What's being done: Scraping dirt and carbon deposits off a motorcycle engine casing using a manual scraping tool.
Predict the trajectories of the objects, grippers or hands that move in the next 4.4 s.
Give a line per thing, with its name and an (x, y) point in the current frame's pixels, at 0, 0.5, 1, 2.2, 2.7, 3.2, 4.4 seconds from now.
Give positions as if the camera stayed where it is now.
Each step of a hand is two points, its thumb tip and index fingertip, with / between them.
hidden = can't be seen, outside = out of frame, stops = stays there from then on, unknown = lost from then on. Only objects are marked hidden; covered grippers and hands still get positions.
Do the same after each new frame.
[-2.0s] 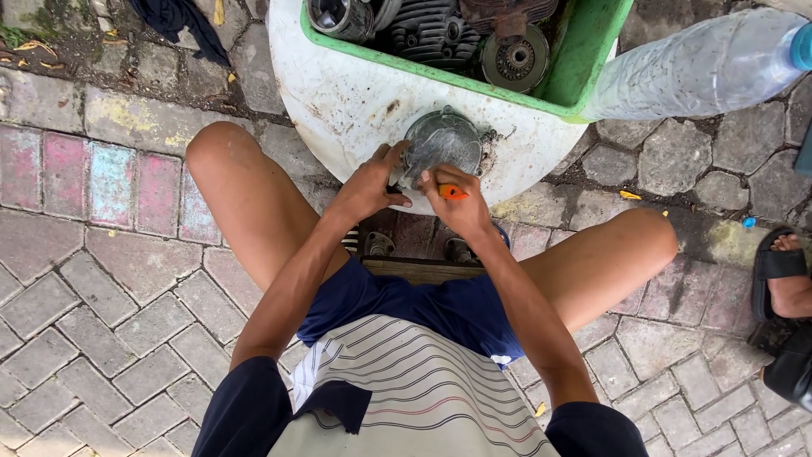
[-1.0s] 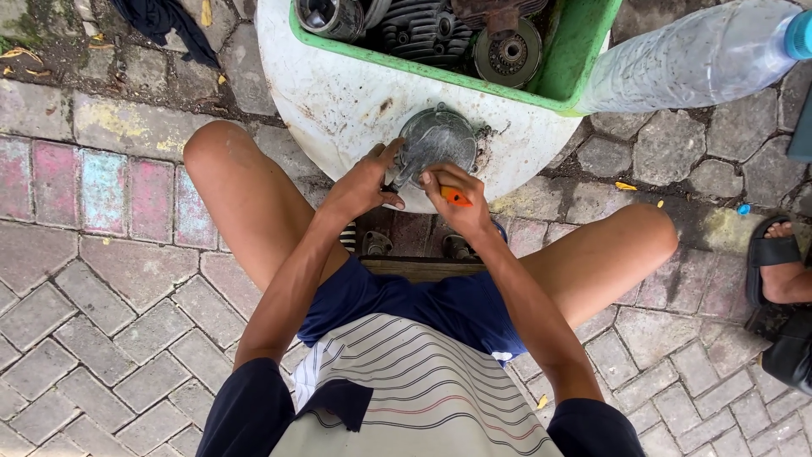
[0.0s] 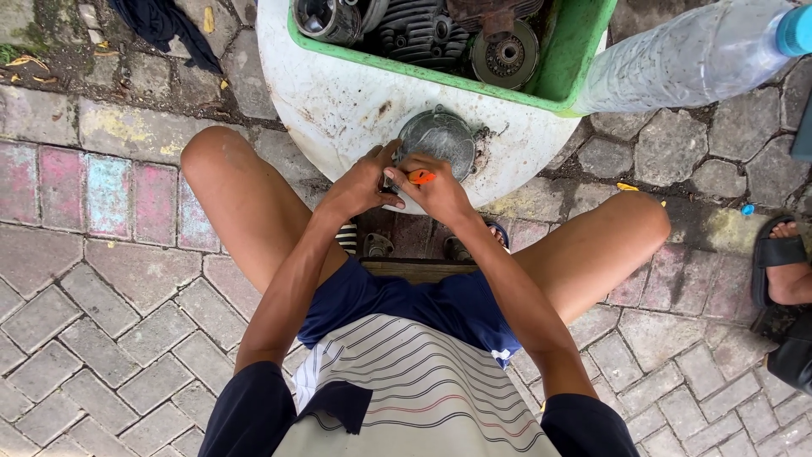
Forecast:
orange-handled scraping tool: (414, 178) (436, 182) (456, 178) (452, 193) (441, 211) (438, 218) (477, 177)
right hand: (391, 168)/(398, 180) (412, 165)/(413, 184) (435, 163)/(432, 178) (430, 176)/(423, 182) (426, 197)/(425, 202) (425, 206)/(429, 212) (453, 157)/(449, 154)

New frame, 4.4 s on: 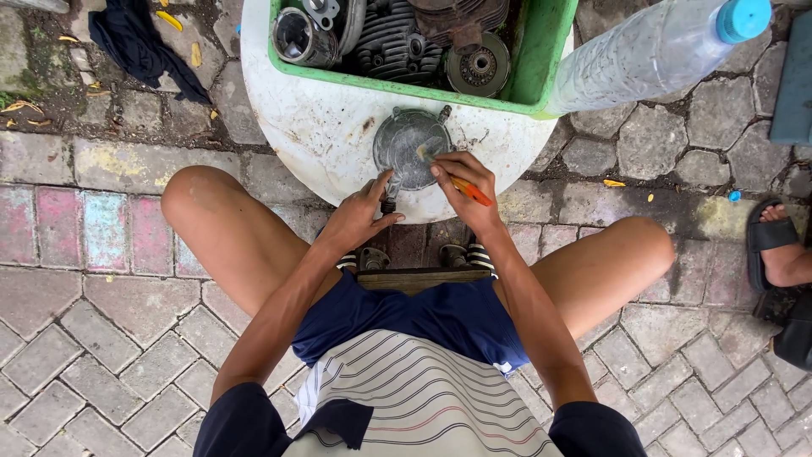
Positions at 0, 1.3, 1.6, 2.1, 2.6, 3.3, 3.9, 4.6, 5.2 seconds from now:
orange-handled scraping tool: (458, 183) (427, 179) (433, 177) (430, 172) (426, 167) (415, 174) (405, 169) (448, 172) (459, 166)
left hand: (401, 214)/(391, 169) (386, 192)/(381, 172) (385, 192)/(382, 172) (386, 191)/(381, 171) (387, 192)/(382, 172) (387, 190)/(383, 174) (383, 193)/(380, 176) (383, 193)/(380, 182) (391, 187)/(387, 184)
right hand: (433, 166)/(429, 163) (401, 163)/(397, 160) (406, 157)/(403, 168) (408, 153)/(408, 160) (403, 147)/(403, 160) (393, 178)/(400, 178) (395, 166)/(404, 168) (424, 166)/(423, 181) (437, 146)/(435, 168)

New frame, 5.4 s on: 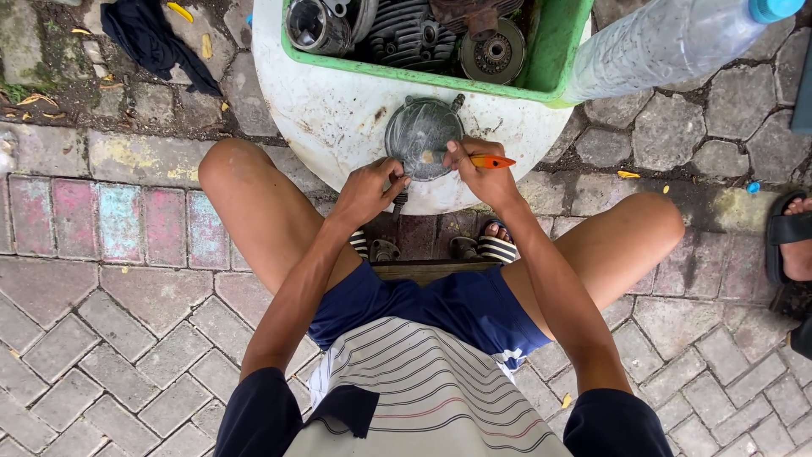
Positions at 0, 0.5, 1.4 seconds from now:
orange-handled scraping tool: (475, 160) (455, 195) (446, 204)
right hand: (450, 143)/(447, 169) (429, 177)/(427, 196) (417, 189)/(422, 205)

